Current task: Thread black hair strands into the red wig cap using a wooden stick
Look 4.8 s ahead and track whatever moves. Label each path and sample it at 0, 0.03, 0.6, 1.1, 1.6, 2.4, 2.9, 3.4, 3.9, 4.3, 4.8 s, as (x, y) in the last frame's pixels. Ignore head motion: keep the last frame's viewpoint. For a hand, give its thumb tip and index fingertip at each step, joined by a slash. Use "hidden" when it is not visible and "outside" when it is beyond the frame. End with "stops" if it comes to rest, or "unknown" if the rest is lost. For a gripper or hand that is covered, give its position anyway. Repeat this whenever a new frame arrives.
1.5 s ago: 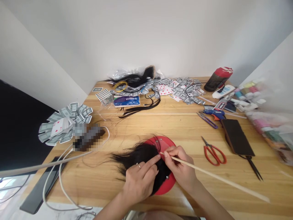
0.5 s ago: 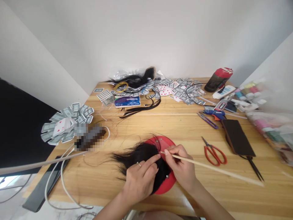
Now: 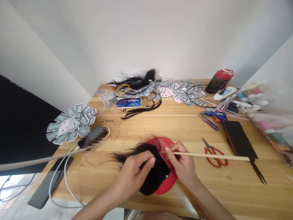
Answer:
long wooden stick: (205, 155) (204, 155) (200, 149) (198, 147) (194, 142) (196, 146) (203, 157) (206, 164) (211, 173) (200, 153) (198, 152)
small bunch of black hair strands: hidden hidden hidden hidden hidden (151, 155) (152, 154) (151, 152) (151, 151) (144, 146) (144, 147)
left hand: (153, 157)/(151, 170) (155, 157)/(151, 169) (156, 152)/(155, 156) (155, 151)/(154, 155) (153, 157)/(153, 161) (150, 157)/(159, 160) (150, 154)/(158, 157) (150, 152)/(157, 157) (151, 151)/(157, 157) (144, 146)/(143, 156) (143, 148)/(144, 157)

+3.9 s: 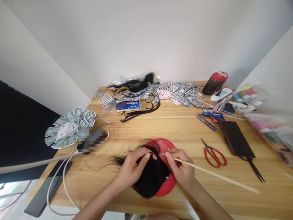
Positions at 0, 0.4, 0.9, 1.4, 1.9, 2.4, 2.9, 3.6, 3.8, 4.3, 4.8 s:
long wooden stick: (210, 173) (199, 154) (197, 153) (194, 148) (192, 144) (197, 145) (224, 144) (185, 184) (181, 169) (192, 146) (225, 145)
red wig cap with black hair: (154, 169) (154, 169) (154, 169) (154, 169) (154, 169) (154, 169) (154, 169) (154, 169) (155, 170) (160, 162) (163, 158)
small bunch of black hair strands: (151, 153) (144, 148) (143, 149) (144, 150) (147, 152) (139, 155) (98, 148) (125, 146) (130, 145) (147, 143) (134, 132)
left hand: (151, 153)/(157, 159) (144, 148)/(143, 158) (143, 150)/(144, 159) (143, 150)/(146, 159) (146, 153)/(154, 156) (137, 154)/(143, 161) (99, 148)/(101, 155) (141, 161)/(148, 153) (140, 159)/(147, 150) (146, 146)/(153, 141) (135, 133)/(139, 132)
right hand: (168, 153)/(168, 160) (166, 148)/(167, 158) (165, 149)/(166, 158) (165, 147)/(168, 158) (165, 145)/(168, 157) (168, 144)/(172, 156) (180, 133)/(184, 140) (164, 166)/(155, 158) (160, 151)/(151, 145) (171, 132)/(162, 134) (202, 124)/(194, 122)

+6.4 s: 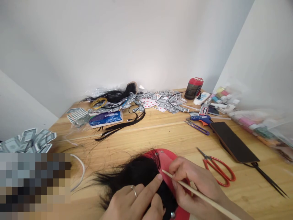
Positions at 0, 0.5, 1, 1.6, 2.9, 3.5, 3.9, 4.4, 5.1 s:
long wooden stick: (206, 198) (201, 199) (229, 187) (218, 163) (203, 153) (205, 155) (217, 166) (223, 168) (218, 187)
small bunch of black hair strands: hidden hidden hidden hidden hidden (148, 174) (148, 172) (146, 169) (145, 168)
left hand: (158, 197)/(156, 199) (158, 197)/(156, 200) (159, 198)/(157, 200) (154, 170)/(151, 188) (142, 184)/(147, 185) (151, 174)/(157, 179) (148, 172)/(155, 179) (146, 168)/(150, 183) (146, 166)/(146, 183)
right hand: (176, 175)/(178, 189) (177, 174)/(179, 191) (172, 170)/(176, 177) (171, 163)/(174, 171) (173, 159)/(175, 165) (170, 162)/(174, 168) (171, 166)/(176, 172) (170, 166)/(177, 174) (173, 168)/(177, 178)

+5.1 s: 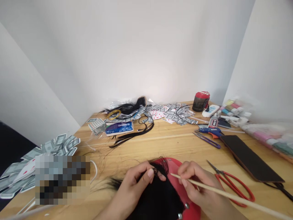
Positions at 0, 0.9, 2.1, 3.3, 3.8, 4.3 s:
long wooden stick: (223, 194) (229, 187) (216, 169) (208, 165) (207, 163) (209, 161)
small bunch of black hair strands: (155, 170) (149, 163) (151, 165) (149, 162) (151, 165) (152, 166)
left hand: (155, 167)/(156, 184) (149, 159)/(147, 174) (151, 162)/(149, 176) (149, 160)/(148, 174) (151, 163)/(149, 176) (152, 164)/(149, 177)
right hand: (181, 175)/(183, 184) (176, 171)/(179, 180) (180, 167)/(183, 181) (180, 167)/(182, 174) (180, 163)/(186, 175) (181, 162)/(188, 175)

